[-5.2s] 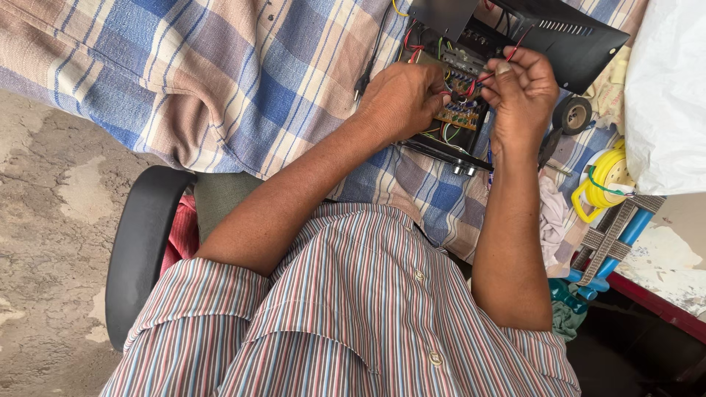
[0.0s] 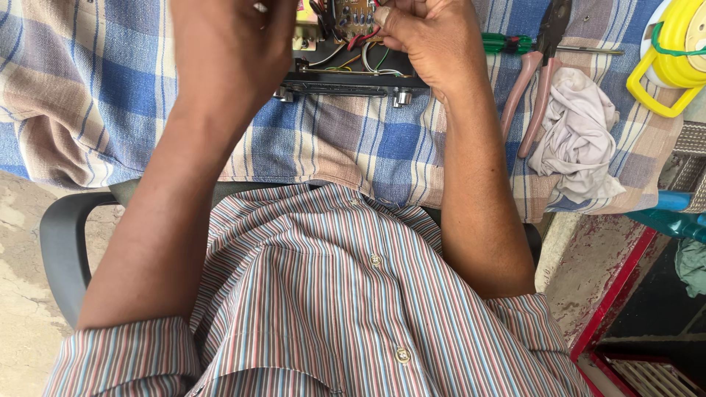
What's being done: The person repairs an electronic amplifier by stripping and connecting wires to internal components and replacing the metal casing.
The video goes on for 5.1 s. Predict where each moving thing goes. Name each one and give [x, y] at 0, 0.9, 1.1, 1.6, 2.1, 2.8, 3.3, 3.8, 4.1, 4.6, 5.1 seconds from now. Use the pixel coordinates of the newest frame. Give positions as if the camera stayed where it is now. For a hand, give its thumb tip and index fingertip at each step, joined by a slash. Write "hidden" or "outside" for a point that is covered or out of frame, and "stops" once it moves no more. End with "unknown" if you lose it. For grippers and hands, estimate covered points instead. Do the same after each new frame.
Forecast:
red and black wire pair: [364, 37] [343, 34] [341, 29] [341, 28] [341, 29] [345, 28] [342, 27] [344, 36] [346, 32] [350, 23] [350, 31]
left hand: outside [346, 44]/[335, 42] [340, 36]/[330, 39] [330, 26]/[329, 34] [325, 24]/[316, 35] [339, 41]/[335, 37] [333, 34]/[329, 42] [336, 39]/[323, 57] [336, 41]/[326, 52] [344, 34]/[336, 32] [338, 31]/[321, 42]
right hand: [380, 9]/[377, 6] [352, 44]/[356, 33] [346, 44]/[352, 30] [345, 39]/[353, 28] [351, 38]/[354, 26] [349, 40]/[355, 26] [350, 46]/[353, 34] [347, 54]/[353, 44] [350, 44]/[357, 36] [355, 33]/[363, 18] [353, 48]/[359, 37]

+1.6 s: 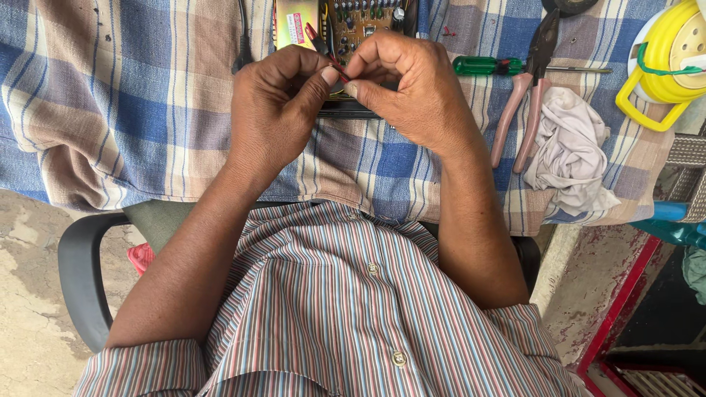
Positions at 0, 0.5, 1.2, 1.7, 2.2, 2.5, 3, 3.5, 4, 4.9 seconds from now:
left hand: [333, 72]/[331, 78] [328, 71]/[320, 80] [341, 85]/[337, 81] [336, 78]/[332, 86] [338, 83]/[327, 98] [338, 84]/[329, 94] [345, 79]/[338, 77] [340, 78]/[324, 87] [340, 85]/[325, 101] [322, 54]/[313, 80]
right hand: [346, 83]/[353, 73] [351, 81]/[354, 72] [350, 83]/[355, 71] [351, 88]/[354, 78] [348, 95]/[353, 87] [351, 87]/[357, 80] [355, 77]/[362, 65] [354, 90]/[359, 81] [357, 89]/[359, 80] [363, 76]/[370, 64]

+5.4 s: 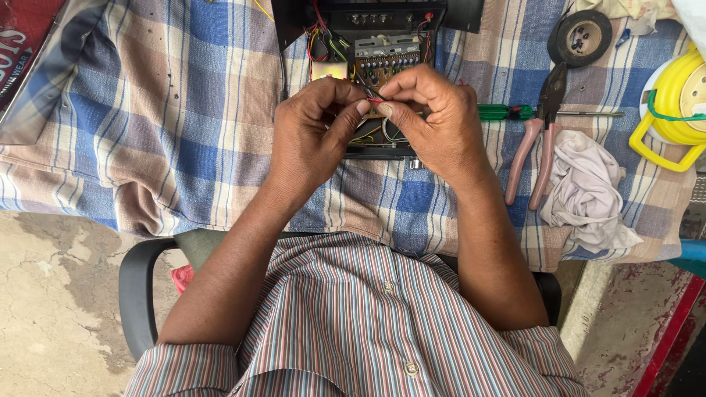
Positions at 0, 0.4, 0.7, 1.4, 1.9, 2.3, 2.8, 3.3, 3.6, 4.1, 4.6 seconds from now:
black metal amplifier cover: [292, 20] [292, 20] [292, 20] [292, 20] [292, 20] outside outside stops
red and black wire pair: [373, 99] [372, 94] [369, 86] [371, 90] [384, 41] [363, 6] outside outside stops
left hand: [367, 106]/[361, 104] [363, 101]/[359, 104] [364, 95]/[363, 95] [362, 96]/[360, 91] [310, 49]/[271, 23] outside outside outside outside outside outside
right hand: [379, 102]/[386, 92] [381, 98]/[383, 88] [383, 94]/[378, 82] [379, 100]/[382, 86] [396, 43]/[398, 38] [375, 7]/[374, 4] outside outside stops

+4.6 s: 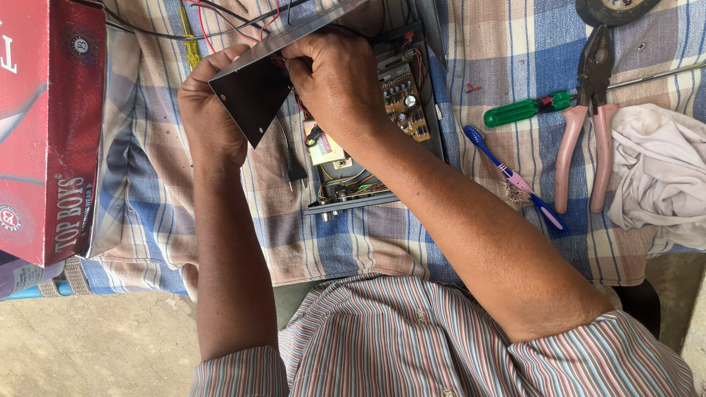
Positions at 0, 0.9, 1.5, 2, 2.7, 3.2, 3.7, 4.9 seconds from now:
black metal amplifier cover: [289, 40] [293, 43] [340, 49] [307, 36] [310, 42] [312, 42] [313, 41] [318, 41]
red and black wire pair: [279, 61] [307, 75] [303, 71] [301, 67] hidden hidden hidden hidden
left hand: [247, 66]/[245, 53] [265, 103]/[225, 65] [267, 118]/[255, 99] [248, 90]/[247, 64] [255, 88]/[254, 61] [259, 91]/[256, 64] [258, 88]/[255, 60] [262, 91]/[261, 62]
right hand: [290, 56]/[285, 59] [321, 76]/[320, 74] [326, 84]/[335, 97] [313, 64]/[308, 56] [301, 59]/[304, 60] [302, 60]/[310, 69] [301, 60]/[311, 65] [296, 61]/[304, 56]

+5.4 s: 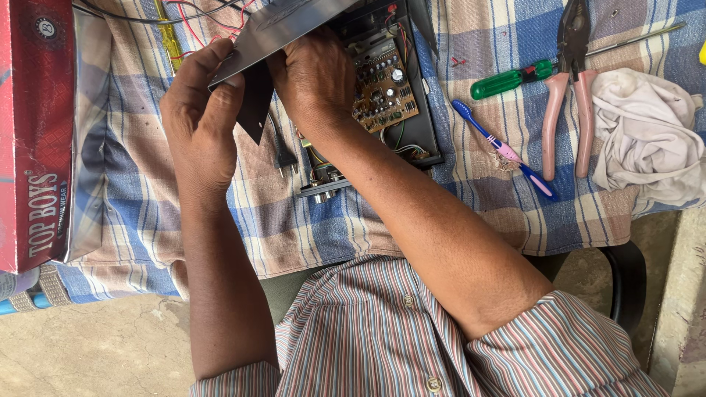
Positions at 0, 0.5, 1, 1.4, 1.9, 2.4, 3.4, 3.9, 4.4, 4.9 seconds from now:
left hand: [233, 76]/[229, 47] [234, 78]/[230, 48] [232, 80]/[229, 47] [233, 76]/[230, 45] [235, 75]/[232, 48] [174, 49]/[209, 29] [252, 42]/[244, 26] [247, 38]/[243, 42] [227, 32]/[236, 41] [216, 36]/[226, 40]
right hand: [270, 48]/[274, 43] [269, 48]/[271, 32] [269, 49]/[270, 39] [265, 46]/[266, 37] [265, 49]/[271, 41] [267, 45]/[268, 36] [266, 42]/[269, 31] [270, 53]/[272, 49] [278, 58]/[276, 40] [281, 46]/[289, 56]

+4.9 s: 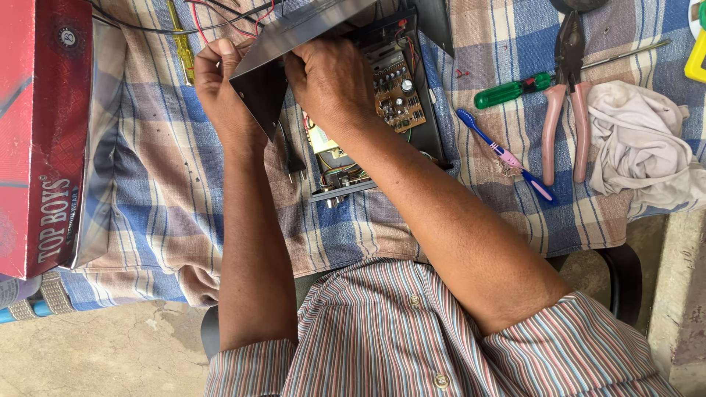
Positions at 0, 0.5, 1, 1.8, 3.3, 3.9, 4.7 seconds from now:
black metal amplifier cover: [306, 28] [306, 28] [306, 28] [306, 28] [306, 28] outside [345, 47]
red and black wire pair: [245, 44] [265, 52] [285, 61] [243, 49] [251, 45] [261, 42] [285, 62]
left hand: [222, 44]/[232, 48] [255, 52]/[254, 45] [250, 51]/[254, 58] [260, 54]/[248, 41] [237, 46]/[242, 54] [252, 40]/[253, 46] [280, 66]/[280, 60]
right hand: [288, 55]/[295, 65] [286, 58]/[293, 63] [285, 69]/[288, 56] [296, 62]/[278, 47] [313, 65]/[300, 53] [323, 0]/[312, 4] [376, 135]/[349, 115]

